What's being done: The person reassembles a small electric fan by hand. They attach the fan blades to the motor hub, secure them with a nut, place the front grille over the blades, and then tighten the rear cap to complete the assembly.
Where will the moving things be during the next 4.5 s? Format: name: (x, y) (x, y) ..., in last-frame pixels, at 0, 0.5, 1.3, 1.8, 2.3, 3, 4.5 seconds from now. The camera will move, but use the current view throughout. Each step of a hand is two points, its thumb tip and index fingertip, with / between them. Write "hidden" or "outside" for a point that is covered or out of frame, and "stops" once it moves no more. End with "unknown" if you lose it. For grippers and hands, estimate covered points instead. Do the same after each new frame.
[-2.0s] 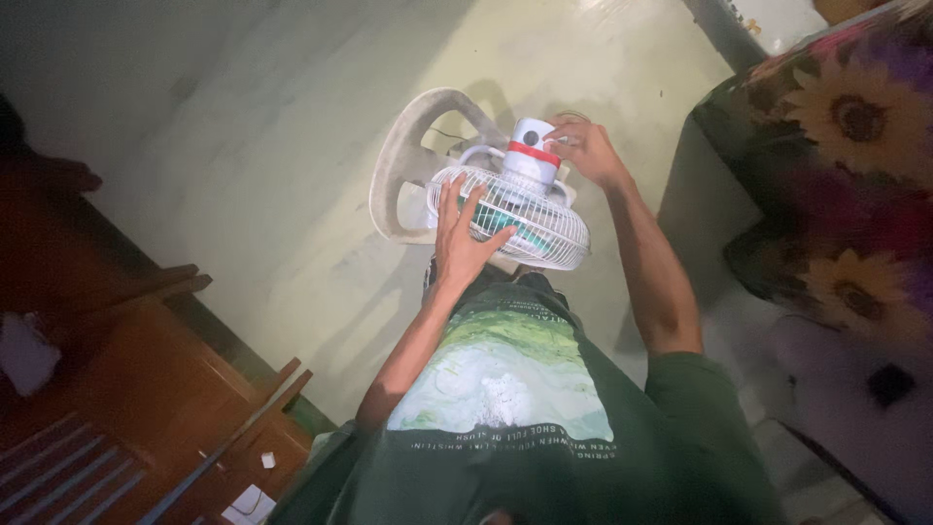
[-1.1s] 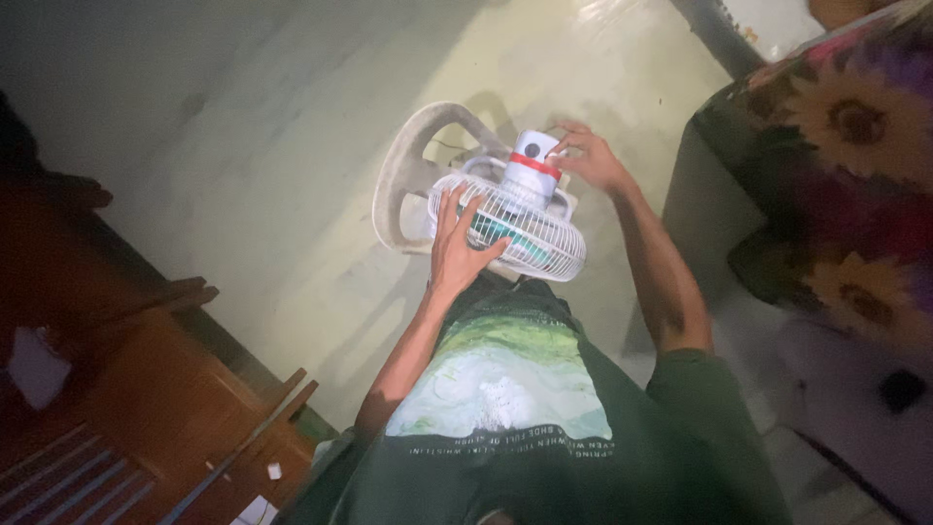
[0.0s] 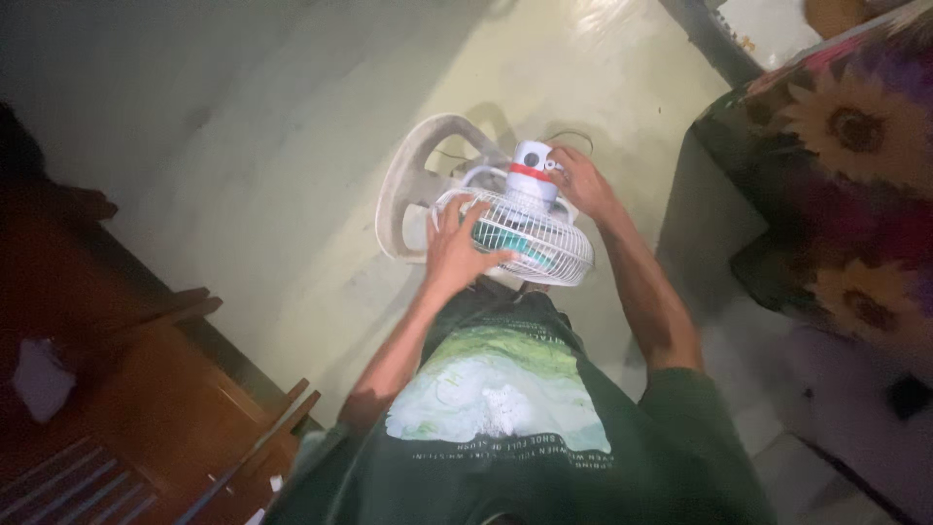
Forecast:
small white plastic fastener: (551, 165) (552, 172) (546, 181) (546, 180) (545, 182) (547, 179) (541, 185)
left hand: (509, 255)/(485, 205) (527, 186)/(552, 141) (528, 178)/(543, 152) (529, 178)/(542, 152) (538, 194)/(548, 160) (540, 183)/(548, 154) (540, 184)/(544, 154)
right hand: (550, 174)/(550, 159) (548, 180)/(545, 160) (545, 191)/(549, 175) (548, 186)/(545, 172) (548, 191)/(547, 175) stops

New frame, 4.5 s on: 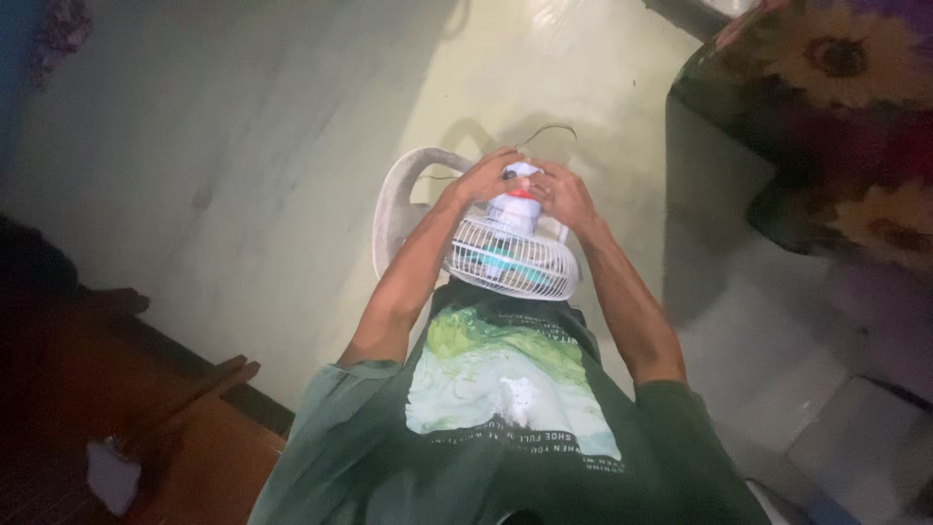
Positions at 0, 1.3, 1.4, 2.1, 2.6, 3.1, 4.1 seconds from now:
right hand: (526, 186)/(527, 177) (528, 188)/(547, 161) (529, 187)/(547, 162) (529, 184)/(538, 167) (545, 181)/(548, 165) (533, 181)/(543, 165) (533, 181)/(544, 164)

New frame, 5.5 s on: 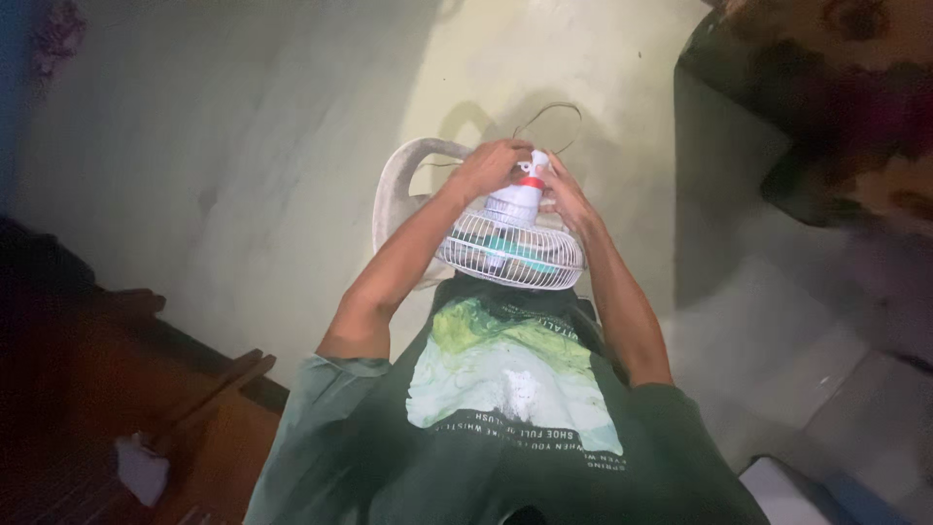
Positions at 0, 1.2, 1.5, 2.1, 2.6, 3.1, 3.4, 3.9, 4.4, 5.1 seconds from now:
small white electric fan with teal blades: (510, 233) (520, 232) (515, 232) (519, 216) (506, 212) (500, 213) (501, 212) (496, 212) (478, 203) (478, 203)
left hand: (521, 176)/(532, 160) (518, 172)/(517, 168) (519, 169)/(519, 165) (517, 167)/(527, 153) (511, 148)/(515, 137) (508, 148)/(513, 137) (505, 146)/(514, 136) (501, 147)/(507, 137) (464, 132)/(481, 138) (395, 199)/(410, 186)
right hand: (539, 166)/(545, 150) (535, 179)/(545, 154) (534, 176)/(546, 154) (533, 170)/(548, 152) (527, 162)/(543, 146) (544, 154)/(544, 149) (545, 155)/(542, 148) (541, 154)/(545, 148) (574, 153)/(564, 156) (628, 212)/(610, 200)

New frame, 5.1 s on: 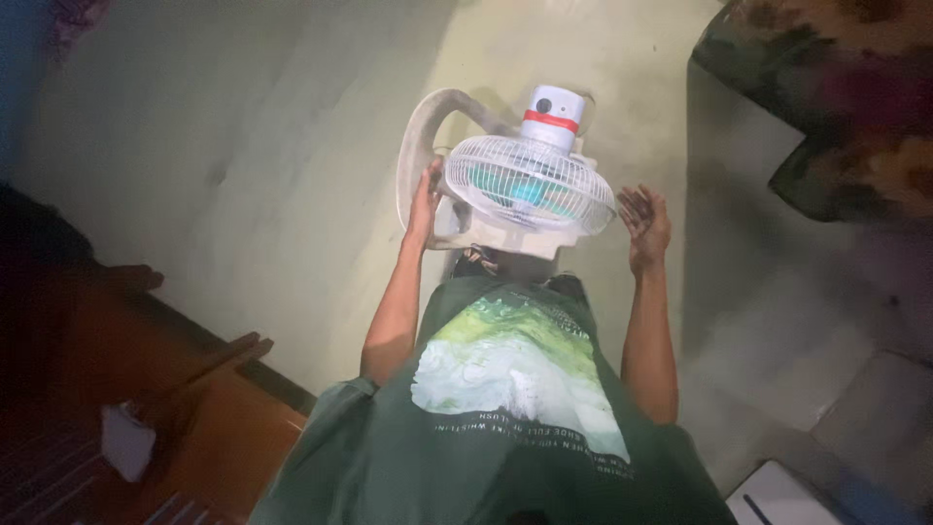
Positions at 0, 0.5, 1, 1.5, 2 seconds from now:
left hand: (422, 171)/(437, 160) (415, 222)/(440, 211) (456, 229)/(474, 218) (448, 225)/(469, 213) (388, 131)/(415, 121)
right hand: (660, 195)/(641, 184) (648, 240)/(635, 226) (607, 262)/(588, 248) (583, 252)/(562, 237) (539, 173)/(525, 153)

